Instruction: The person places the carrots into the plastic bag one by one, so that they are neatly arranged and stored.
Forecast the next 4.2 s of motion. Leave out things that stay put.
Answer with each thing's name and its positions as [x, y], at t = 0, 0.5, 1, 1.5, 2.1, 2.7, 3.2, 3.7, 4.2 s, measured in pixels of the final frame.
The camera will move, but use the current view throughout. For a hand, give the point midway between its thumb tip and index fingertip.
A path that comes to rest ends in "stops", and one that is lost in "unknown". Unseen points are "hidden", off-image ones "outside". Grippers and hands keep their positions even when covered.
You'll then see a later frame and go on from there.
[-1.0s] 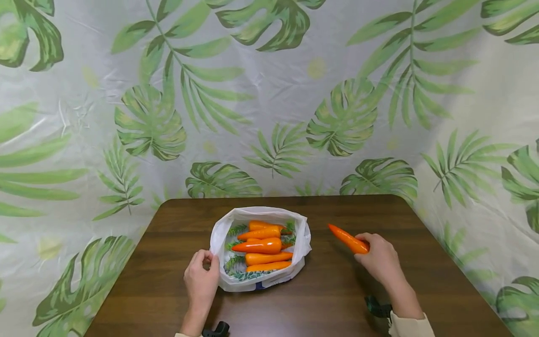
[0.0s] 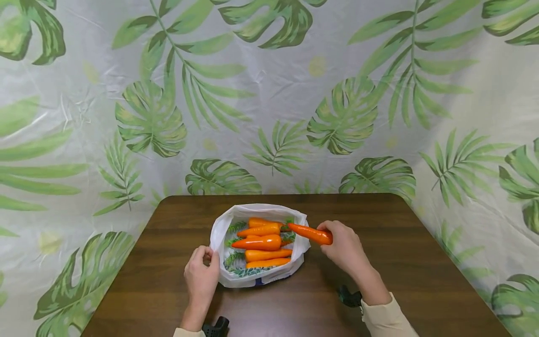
glossy orange carrot: [311, 234] [287, 231] [262, 236] [248, 250] [244, 260] [249, 260] [261, 258] stops
right hand: [323, 237] [301, 236] [277, 237] [262, 249] [255, 257] [258, 258] [268, 256] [281, 247] [299, 257]

